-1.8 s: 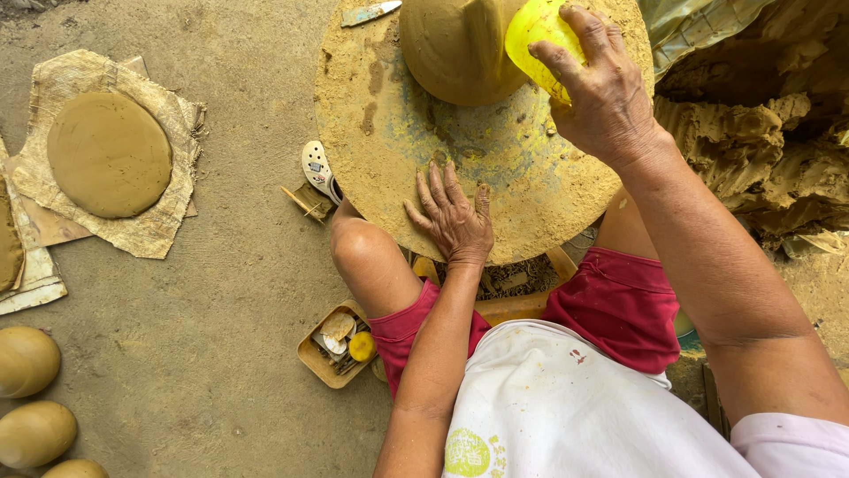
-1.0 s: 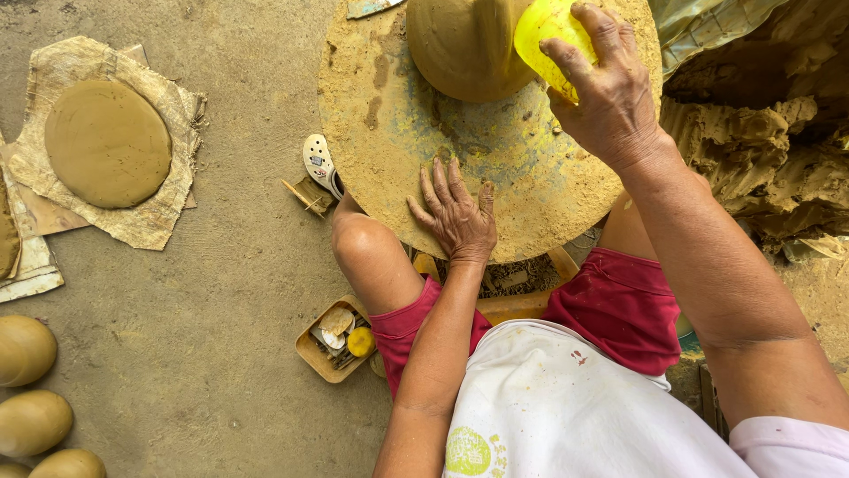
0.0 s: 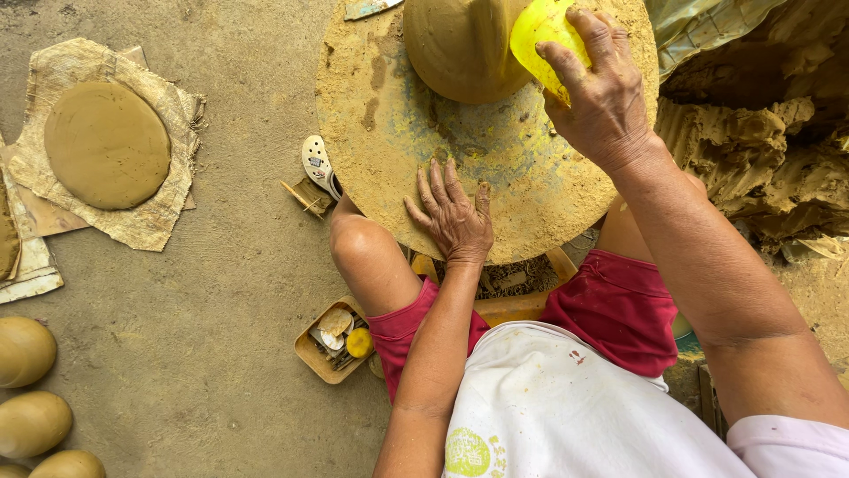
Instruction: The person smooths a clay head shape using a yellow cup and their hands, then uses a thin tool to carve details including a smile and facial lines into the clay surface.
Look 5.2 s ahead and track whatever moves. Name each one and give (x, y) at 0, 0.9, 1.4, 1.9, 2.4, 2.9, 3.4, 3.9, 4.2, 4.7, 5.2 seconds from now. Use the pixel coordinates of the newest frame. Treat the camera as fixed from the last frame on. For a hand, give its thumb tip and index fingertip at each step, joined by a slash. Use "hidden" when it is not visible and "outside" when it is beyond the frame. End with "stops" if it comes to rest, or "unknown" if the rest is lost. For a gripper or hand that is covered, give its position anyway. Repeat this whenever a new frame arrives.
yellow plastic cup: (550, 45) (550, 45) (547, 46) (553, 45) (604, 118) (600, 145) (556, 202) (559, 222) (554, 229) (533, 256) (541, 258)
clay head sculpture: (471, 36) (471, 36) (471, 36) (471, 36) (471, 36) (471, 36) (517, 28) (542, 57) (543, 86) (522, 135) (514, 147)
left hand: (486, 185)/(447, 161) (484, 185)/(445, 161) (483, 185)/(444, 163) (482, 185)/(442, 161) (469, 181)/(432, 157) (453, 186)/(421, 162) (453, 205)/(413, 178) (361, 160)/(316, 153) (354, 168)/(314, 170) (355, 163)/(312, 166) (409, 175)/(357, 148)
right hand: (553, 91)/(548, 49) (551, 89)/(550, 52) (550, 87)/(548, 52) (549, 82)/(551, 48) (589, 151)/(620, 110) (581, 178)/(607, 137) (559, 220)/(577, 175) (563, 247)/(576, 198) (561, 255)/(569, 207) (543, 285)/(542, 235) (551, 287)/(559, 232)

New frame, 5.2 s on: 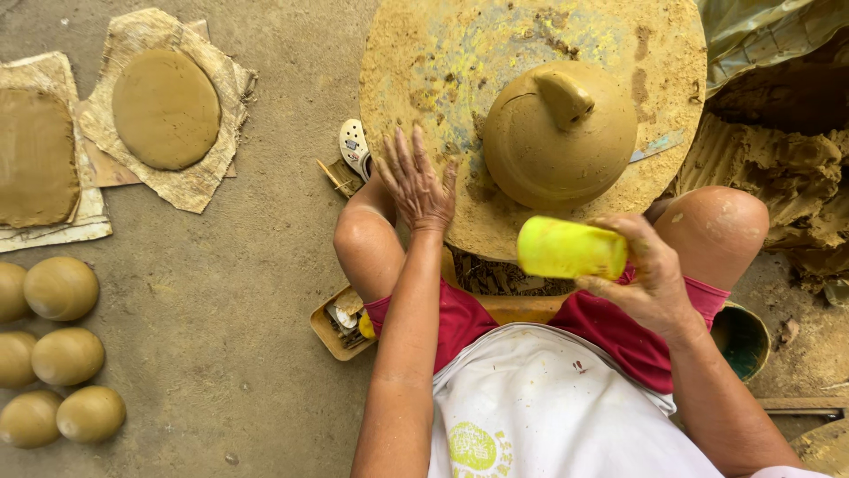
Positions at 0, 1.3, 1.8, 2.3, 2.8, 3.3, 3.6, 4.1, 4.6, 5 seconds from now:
yellow plastic cup: (572, 250) (621, 189) (555, 158) (479, 150) (476, 93) (482, 78) (481, 77) (483, 73) (476, 65) (472, 61)
clay head sculpture: (560, 135) (548, 23) (510, 4) stops
round pottery wheel: (532, 96) (518, 91) (522, 86) (528, 79) stops
left hand: (455, 159)/(410, 128) (441, 136)/(400, 105) (471, 166)/(434, 140) (505, 177)/(453, 141) (504, 124)/(462, 83) (509, 116)/(471, 67) (507, 113)/(470, 64) (506, 110)/(471, 57) (493, 103)/(459, 45) (485, 101)/(466, 50)
right hand: (578, 280)/(594, 225) (607, 225)/(648, 179) (541, 196)/(579, 154) (481, 228)/(514, 156) (492, 157)/(514, 109) (506, 155)/(519, 98) (501, 153)/(519, 96) (501, 153)/(520, 92) (572, 116)/(613, 70) (576, 113)/(617, 66)

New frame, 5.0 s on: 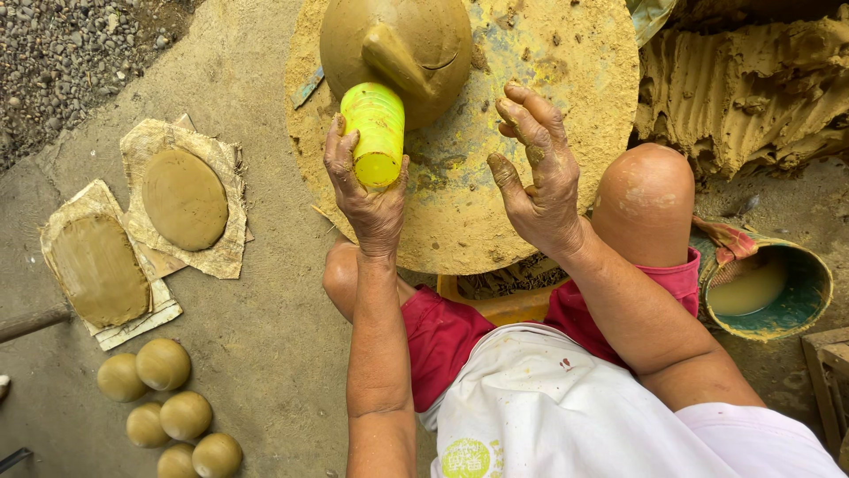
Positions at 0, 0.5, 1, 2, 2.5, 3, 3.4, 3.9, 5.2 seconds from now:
right hand: (491, 153)/(500, 105) (486, 158)/(492, 110) (484, 159)/(489, 112) (478, 162)/(482, 116) stops

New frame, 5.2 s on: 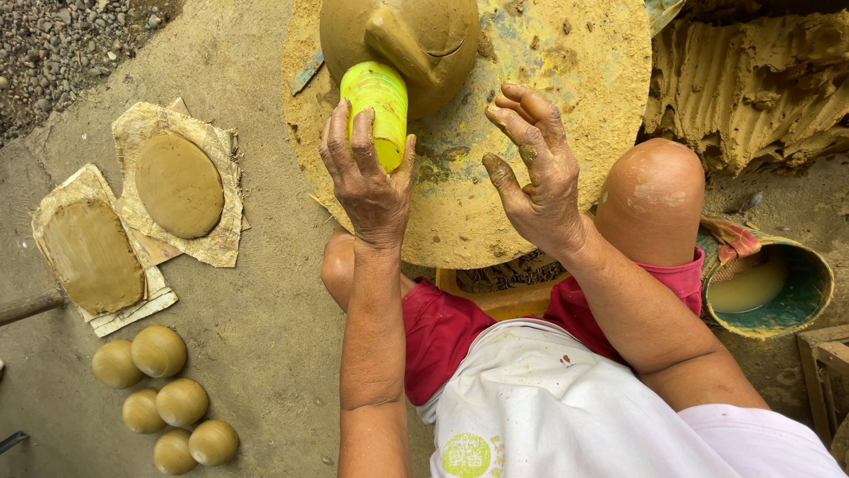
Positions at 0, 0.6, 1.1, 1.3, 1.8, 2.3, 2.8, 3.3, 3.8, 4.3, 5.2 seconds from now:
yellow plastic cup: (375, 114) (383, 111) (380, 111) (380, 109) (380, 108) (383, 108) (411, 217) (551, 150) (587, 135) (539, 166) (530, 332)
clay head sculpture: (399, 37) (399, 37) (399, 37) (399, 37) (399, 37) (399, 37) (399, 37) (399, 37) (427, 48) (455, 32) (537, 101)
left hand: (413, 139)/(368, 110) (415, 131)/(378, 109) (413, 130)/(377, 110) (409, 131)/(371, 107) (411, 130)/(371, 106) (412, 131)/(373, 106) (440, 235)/(405, 241) (506, 280)/(444, 231) (471, 244)/(399, 213) (448, 252)/(383, 198) (343, 167)/(330, 170)
right hand: (485, 157)/(493, 112) (486, 156)/(492, 113) (486, 158)/(489, 118) (485, 159)/(488, 119) (485, 160)/(487, 118) (486, 159)/(489, 118) (474, 201)/(473, 146) (536, 174)/(579, 80) (566, 146)/(620, 68) (544, 183)/(558, 118) (574, 349)/(537, 273)

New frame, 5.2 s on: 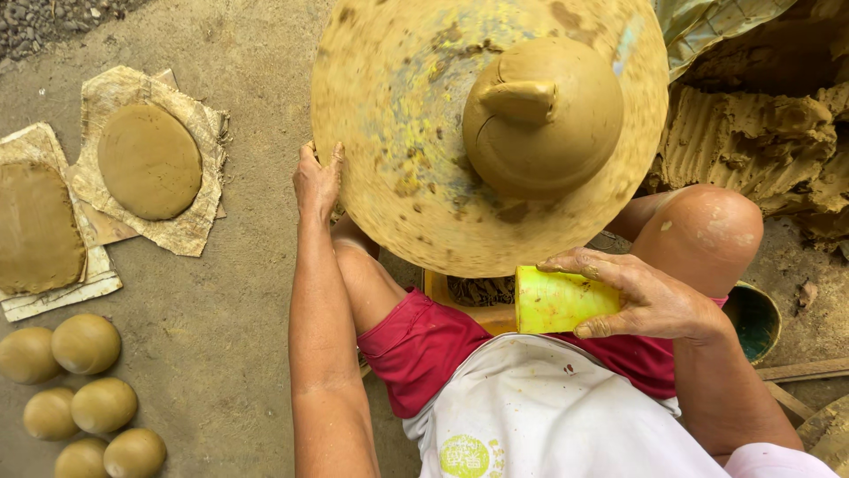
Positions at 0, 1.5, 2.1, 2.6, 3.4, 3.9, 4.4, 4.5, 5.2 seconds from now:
yellow plastic cup: (566, 299) (555, 42) stops
clay head sculpture: (543, 118) (458, 155) (453, 130) (456, 128) (460, 133) (456, 141) (453, 150) stops
round pottery wheel: (490, 106) (455, 133) stops
left hand: (341, 150)/(324, 152) (370, 116)/(393, 138) (339, 152)/(368, 109) (355, 142)/(379, 114) (353, 147)/(384, 112) (350, 153)/(383, 119) (353, 155)/(382, 124) stops
right hand: (575, 337)/(544, 265) (527, 158)/(534, 132) (559, 149)/(538, 80) (541, 128)/(523, 72) (521, 162)/(540, 74) (486, 152)/(521, 75) (476, 160)/(520, 80) (475, 163)/(522, 80) (474, 174)/(523, 81)

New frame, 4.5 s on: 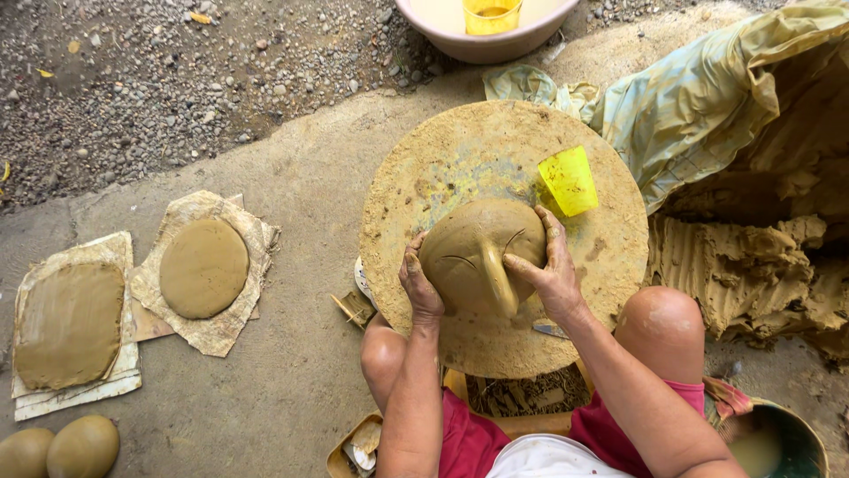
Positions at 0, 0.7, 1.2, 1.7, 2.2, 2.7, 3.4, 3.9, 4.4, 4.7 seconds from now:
right hand: (506, 260)/(538, 206) (505, 269)/(539, 206) (506, 270)/(539, 206) (536, 280)/(544, 213) (535, 309)/(508, 262) (532, 323)/(503, 265) (527, 326)/(506, 268) (555, 255)/(563, 247) (564, 223)/(563, 183) (563, 223)/(564, 186)

